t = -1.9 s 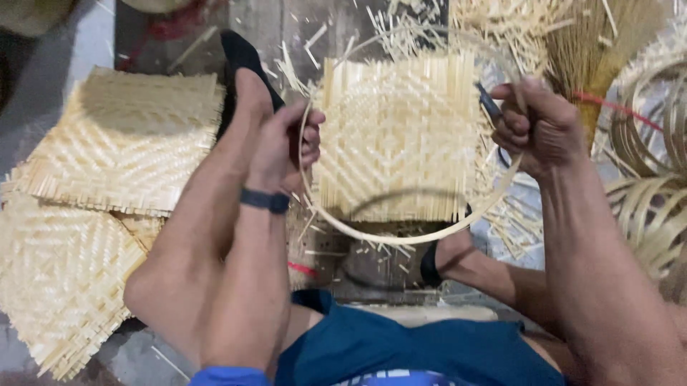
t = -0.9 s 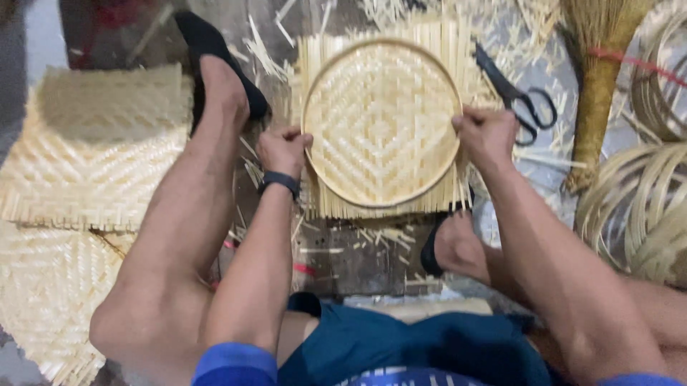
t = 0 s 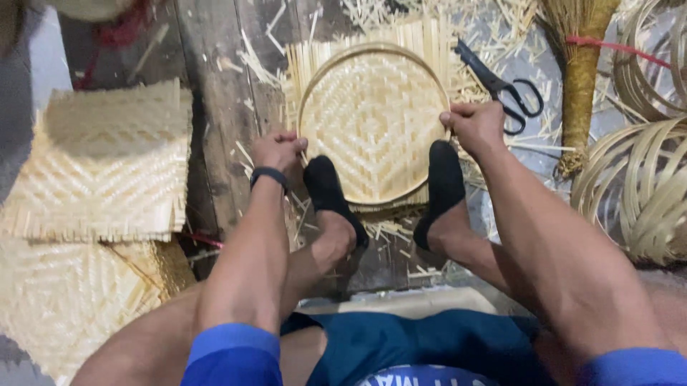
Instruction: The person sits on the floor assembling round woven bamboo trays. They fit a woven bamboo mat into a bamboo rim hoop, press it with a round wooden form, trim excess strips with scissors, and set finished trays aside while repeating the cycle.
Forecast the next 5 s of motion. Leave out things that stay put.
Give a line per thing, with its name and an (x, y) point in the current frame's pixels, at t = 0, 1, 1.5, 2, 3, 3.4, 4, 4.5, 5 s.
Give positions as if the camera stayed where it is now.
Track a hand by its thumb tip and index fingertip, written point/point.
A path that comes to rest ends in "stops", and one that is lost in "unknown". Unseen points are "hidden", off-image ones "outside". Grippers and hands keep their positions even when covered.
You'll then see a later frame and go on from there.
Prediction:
bamboo rim hoop: (374, 124) (381, 123) (373, 133) (375, 130) (367, 91) (370, 130) (385, 142) (377, 154) (378, 147)
woven bamboo mat: (371, 120) (374, 99) (372, 118) (375, 123) (367, 89) (369, 130) (385, 145) (377, 157) (378, 149)
round wooden form: hidden hidden hidden hidden hidden hidden (389, 134) (381, 146) (384, 138)
black scissors: (497, 86) (497, 86) (497, 86) (497, 86) (497, 86) (497, 86) (497, 86) (483, 83) (482, 101)
left hand: (303, 144)/(295, 139) (358, 39)/(361, 38) (356, 52)/(350, 67) (335, 42)/(332, 46) (274, 88)/(278, 105) (276, 117)/(295, 117) (329, 89)/(300, 70) (371, 92)/(357, 83) (410, 95)/(342, 98)
right hand: (445, 117)/(449, 111) (371, 131)/(373, 120) (401, 29)/(408, 33) (425, 58)/(421, 90) (508, 28)/(499, 46) (448, 101)/(436, 108) (461, 103)/(465, 101) (488, 122)/(512, 96) (490, 139)/(503, 120)

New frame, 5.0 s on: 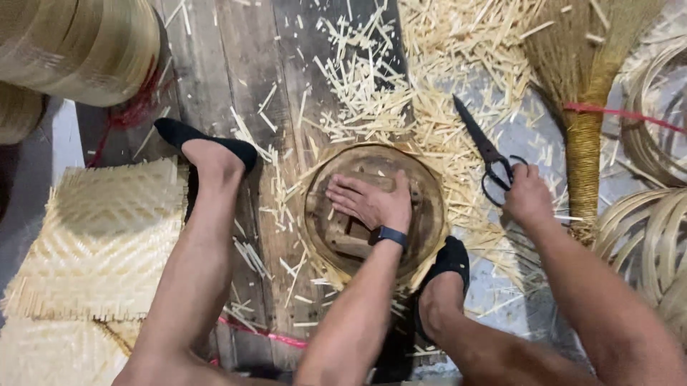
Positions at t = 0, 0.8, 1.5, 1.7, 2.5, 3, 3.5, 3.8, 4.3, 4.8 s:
bamboo rim hoop: (374, 214) (359, 200) (368, 205) (367, 205) (366, 206) (364, 208) (364, 207) (365, 211) stops
woven bamboo mat: (374, 217) (360, 202) (368, 207) (367, 207) (366, 207) (364, 209) (364, 207) (364, 210) stops
round wooden form: (374, 214) (361, 201) (370, 204) (368, 205) (367, 206) (364, 209) (364, 207) (365, 210) stops
black scissors: (489, 154) (452, 174) (438, 152) (451, 156) (433, 156) (419, 152) (422, 155) (436, 155) (432, 162) (431, 160)
left hand: (399, 167)/(328, 177) (406, 209)/(360, 168) (408, 230)/(386, 172) (397, 237)/(387, 175) (409, 205)/(361, 180) (406, 226)/(370, 186) (394, 253)/(376, 197) (367, 259)/(384, 208) (411, 209)/(360, 171) (409, 239)/(387, 179)
right hand: (502, 193)/(516, 171) (455, 195)/(480, 192) (448, 175)/(482, 160) (478, 173)/(488, 161) (453, 178)/(470, 158) (444, 173)/(461, 158) (450, 172)/(466, 168) (451, 178)/(480, 161) (448, 183)/(475, 167) (452, 173)/(469, 157)

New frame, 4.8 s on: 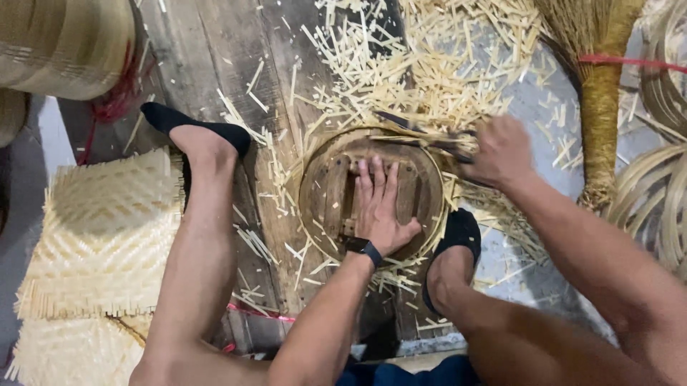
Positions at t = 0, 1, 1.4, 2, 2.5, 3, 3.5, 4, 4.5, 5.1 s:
bamboo rim hoop: (371, 199) (372, 199) (369, 198) (377, 191) (374, 198) (375, 193) (378, 198) (376, 202) (378, 203) (385, 212)
woven bamboo mat: (371, 198) (372, 199) (369, 198) (377, 191) (374, 198) (375, 193) (378, 198) (376, 202) (378, 203) (385, 212)
round wooden form: (371, 199) (369, 202) (369, 200) (376, 194) (372, 200) (372, 196) (377, 201) (375, 204) (377, 204) (382, 214)
black scissors: (442, 143) (431, 144) (457, 143) (427, 132) (438, 135) (484, 110) (468, 157) (462, 149) (444, 140) (520, 132)
left hand: (417, 226)/(394, 164) (422, 202)/(377, 172) (413, 225)/(386, 178) (406, 248)/(400, 194) (386, 256)/(398, 209) (387, 250)/(383, 217) (436, 229)/(384, 177) (428, 243)/(386, 176) (427, 248)/(390, 185) (388, 133)/(372, 141)
right hand: (464, 156)/(483, 138) (447, 164)/(475, 148) (475, 152)/(499, 143) (456, 148)/(475, 134) (465, 156)/(500, 137) (513, 120)/(528, 126) (480, 182)/(508, 159) (491, 153)/(504, 153) (470, 148)/(486, 140) (441, 187)/(443, 184)

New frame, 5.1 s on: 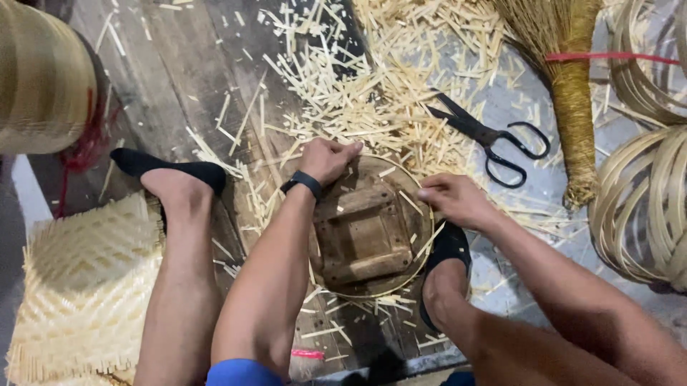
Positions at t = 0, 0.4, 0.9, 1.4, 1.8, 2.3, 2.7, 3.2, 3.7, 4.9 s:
bamboo rim hoop: (367, 225) (367, 217) (368, 215) (364, 216) (357, 194) (353, 191) (342, 170) (283, 166) (253, 102) outside
woven bamboo mat: (367, 225) (367, 217) (368, 215) (364, 216) (357, 194) (353, 191) (329, 166) (283, 166) (253, 105) outside
round wooden form: (365, 227) (365, 220) (367, 218) (364, 217) (359, 194) (356, 189) (369, 165) (469, 198) (358, 195) (364, 197)
woven bamboo mat: (86, 287) (86, 287) (86, 287) (86, 287) (86, 287) (86, 287) (86, 287) (86, 287) (86, 287) (75, 278)
left hand: (360, 146)/(346, 155) (362, 141)/(345, 144) (308, 175)/(306, 175) (297, 236)/(295, 237) (348, 263)/(340, 261) (324, 246)/(319, 253) (338, 235)/(282, 202) (214, 197)/(219, 191) (225, 175)/(227, 168) (178, 201)/(128, 183)
right hand: (419, 193)/(422, 190) (416, 181)/(423, 186) (426, 201)/(436, 193) (430, 213)/(436, 203) (428, 216)/(432, 213) (490, 157)/(476, 155) (360, 219)/(360, 196) (501, 165)/(452, 161) (449, 206)/(419, 221) (445, 212)/(434, 234)

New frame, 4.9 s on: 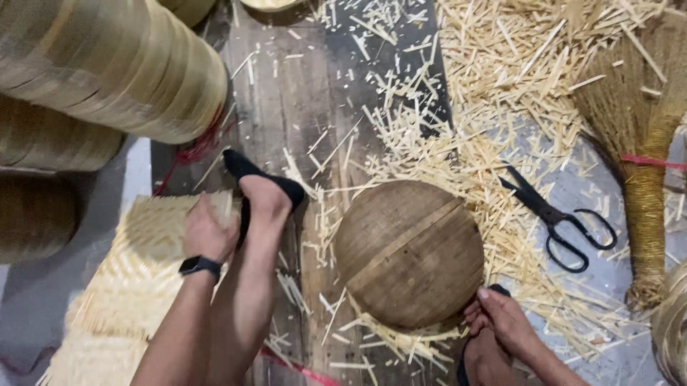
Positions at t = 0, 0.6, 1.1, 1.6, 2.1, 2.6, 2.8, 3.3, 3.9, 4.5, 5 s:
woven bamboo mat: (156, 268) (127, 257) (257, 228) (404, 251) (405, 256) (396, 251) (388, 253) (389, 250) stops
bamboo rim hoop: hidden hidden hidden hidden hidden hidden hidden outside (417, 206) (389, 252) (397, 243)
left hand: (244, 219)/(209, 194) (126, 275)/(128, 268) (290, 326)/(279, 314) (326, 257)/(313, 253) (355, 283)/(347, 280) (328, 263)/(314, 260) (326, 265)/(308, 271) (331, 263)/(320, 259) (256, 214)/(292, 215) (282, 210)/(288, 230) (325, 244)/(320, 229)
right hand: (484, 287)/(469, 306) (482, 285)/(468, 302) (509, 269)/(479, 263) (473, 268)/(486, 257) (402, 296)/(396, 260) (400, 296)/(394, 262) (464, 275)/(475, 235) outside (645, 104)/(604, 127) (488, 198)/(492, 239) (471, 223)/(466, 199)

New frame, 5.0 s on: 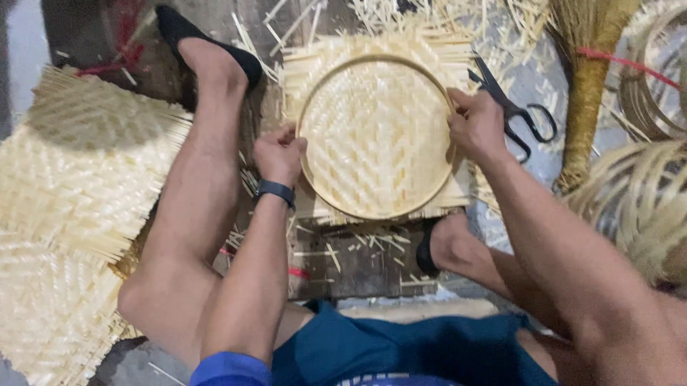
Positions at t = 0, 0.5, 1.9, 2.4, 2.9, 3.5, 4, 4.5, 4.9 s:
woven bamboo mat: (376, 131) (376, 131) (396, 115) (380, 136) (388, 132) (389, 138) (356, 110) (381, 116) (392, 129)
bamboo rim hoop: (378, 137) (379, 134) (391, 125) (376, 143) (385, 136) (388, 142) (356, 113) (379, 119) (390, 119)
left hand: (299, 139)/(292, 122) (303, 138)/(298, 133) (378, 42)/(377, 40) (371, 51)/(354, 75) (379, 49)/(354, 68) (326, 82)/(325, 122) (269, 71)/(275, 90) (292, 100)/(309, 119) (252, 108)/(280, 89)
right hand: (454, 115)/(452, 90) (454, 106)/(458, 102) (359, 199)/(369, 151) (392, 48)/(389, 59) (439, 57)/(438, 87) (334, 63)/(379, 86) (456, 15)/(469, 3) (455, 101)/(454, 110) (533, 85)/(490, 96)

